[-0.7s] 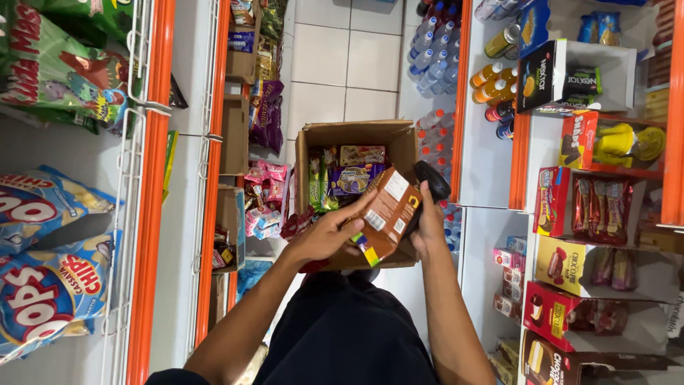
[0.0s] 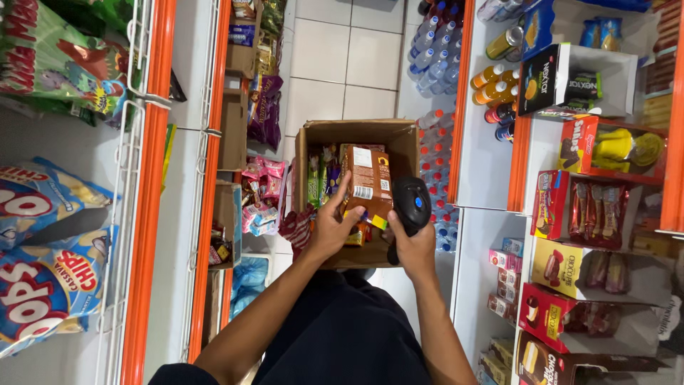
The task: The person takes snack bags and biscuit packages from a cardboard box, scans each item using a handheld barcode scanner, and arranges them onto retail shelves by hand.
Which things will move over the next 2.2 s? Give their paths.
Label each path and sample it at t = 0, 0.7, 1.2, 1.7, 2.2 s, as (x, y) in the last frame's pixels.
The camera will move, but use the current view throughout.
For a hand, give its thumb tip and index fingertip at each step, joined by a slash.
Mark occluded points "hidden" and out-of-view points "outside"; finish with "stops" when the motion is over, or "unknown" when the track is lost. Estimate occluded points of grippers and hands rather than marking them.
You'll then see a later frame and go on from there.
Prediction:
brown biscuit package: (367, 185) (362, 177) (368, 219) (281, 336) outside
black handheld barcode scanner: (411, 209) (389, 234) (410, 218) (323, 299) outside
left hand: (362, 208)/(348, 171) (363, 215)/(339, 169) (367, 269)/(344, 226) (297, 352)/(264, 322) outside
right hand: (389, 213)/(392, 213) (368, 253)/(371, 243) (386, 242)/(387, 213) (316, 330)/(311, 306) outside

